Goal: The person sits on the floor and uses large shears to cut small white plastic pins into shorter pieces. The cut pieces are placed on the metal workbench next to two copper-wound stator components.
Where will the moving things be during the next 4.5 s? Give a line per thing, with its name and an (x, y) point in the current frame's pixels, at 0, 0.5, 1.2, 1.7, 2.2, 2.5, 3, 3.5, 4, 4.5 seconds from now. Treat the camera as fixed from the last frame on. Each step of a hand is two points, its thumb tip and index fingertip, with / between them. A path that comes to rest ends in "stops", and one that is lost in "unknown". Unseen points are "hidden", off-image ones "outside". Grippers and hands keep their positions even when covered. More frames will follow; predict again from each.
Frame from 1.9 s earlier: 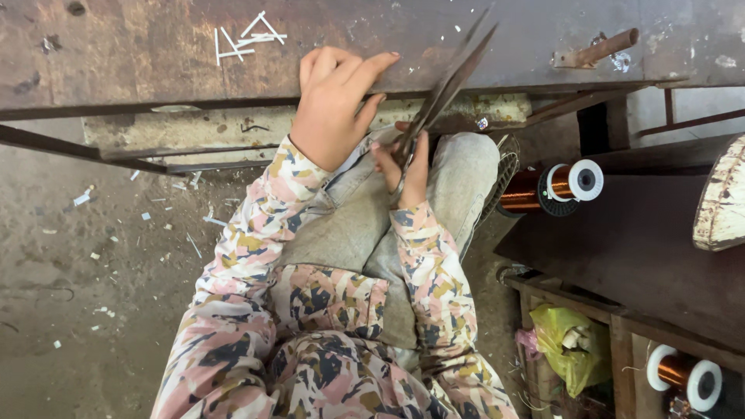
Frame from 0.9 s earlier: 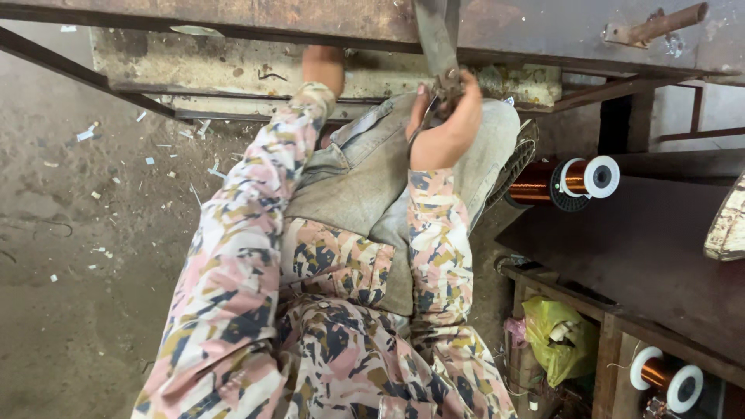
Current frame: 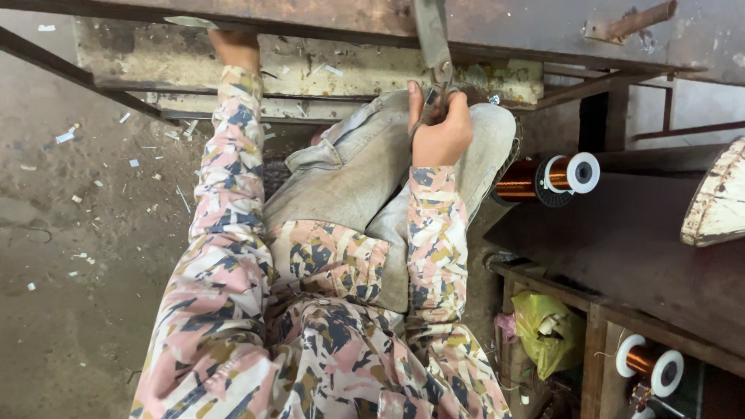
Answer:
large metal shears: (441, 68) (444, 65) (389, 68) (396, 78) (398, 73) (396, 74) (398, 70) (389, 75) (383, 76) (379, 76)
short thin dark wire: hidden hidden hidden hidden (370, 17) (369, 27) (359, 51) (349, 75) (339, 97) (342, 87)
left hand: outside (376, 118)/(383, 113) (360, 30)/outside (353, 21)/outside (351, 24)/outside (356, 35)/outside (359, 32)/outside (352, 27)/outside (345, 25)/outside (353, 23)/outside
right hand: (411, 84)/(436, 109) (402, 91)/(441, 90) (361, 117)/(403, 109) (393, 121)/(410, 121) (374, 102)/(408, 103) (366, 104)/(404, 102) (374, 99)/(408, 103) (368, 106)/(401, 112) (359, 112)/(392, 117) (363, 117)/(387, 126)

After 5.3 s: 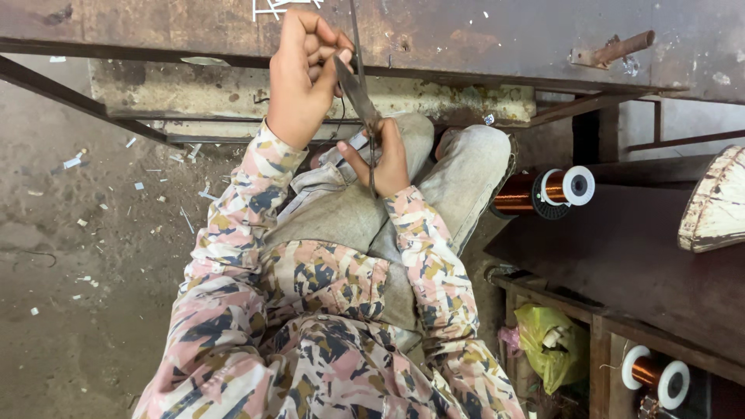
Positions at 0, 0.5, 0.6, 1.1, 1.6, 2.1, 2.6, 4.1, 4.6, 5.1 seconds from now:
large metal shears: (367, 112) (374, 106) (374, 108) (368, 110) (373, 106) (371, 108) (381, 110) (384, 111) stops
short thin dark wire: (342, 102) (342, 94) (345, 95) (343, 88) (342, 81) (340, 87) (344, 82) hidden (348, 94) (344, 91)
left hand: (344, 52)/(327, 36) (349, 62)/(327, 37) (349, 61)/(326, 38) (347, 62)/(330, 36) (348, 60)/(332, 32) (347, 64)/(333, 36) (339, 59)/(328, 21) (352, 84)/(343, 43) (344, 76)/(338, 32) (342, 71)/(318, 26)
right hand: (343, 145)/(370, 138) (353, 137)/(380, 145) (356, 140)/(380, 151) (342, 139)/(372, 135) (361, 138)/(382, 150) (343, 138)/(375, 134) (371, 134)/(393, 141) (361, 131)/(393, 129) (374, 134)/(395, 139) (372, 127)/(399, 138)

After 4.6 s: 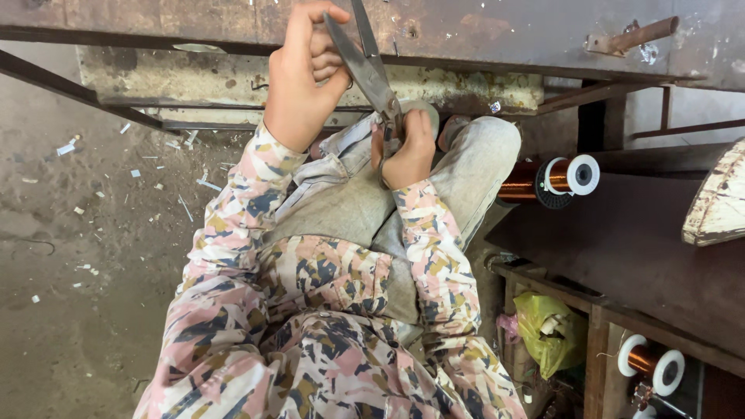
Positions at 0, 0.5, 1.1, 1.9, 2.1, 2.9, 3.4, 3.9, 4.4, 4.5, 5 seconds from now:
short thin dark wire: (350, 84) (346, 81) (364, 60) (346, 83) (345, 83) (350, 71) (353, 63) (345, 51) (386, 41) (387, 42) (378, 39)
left hand: (347, 66)/(340, 18) (344, 60)/(319, 12) (343, 68)/(334, 4) (350, 62)/(324, 12) (348, 63)/(324, 13) (343, 62)/(326, 2) (346, 62)/(318, 1) (340, 53)/outside (342, 64)/(323, 2) (342, 63)/(325, 4) (341, 59)/outside
right hand: (377, 126)/(398, 131) (375, 119)/(403, 130) (355, 128)/(396, 119) (379, 129)/(399, 139) (367, 121)/(396, 131) (367, 125)/(396, 131) (375, 121)/(398, 139) (361, 127)/(392, 119) (350, 132)/(391, 132) (357, 129)/(393, 135) (385, 140)/(400, 136)

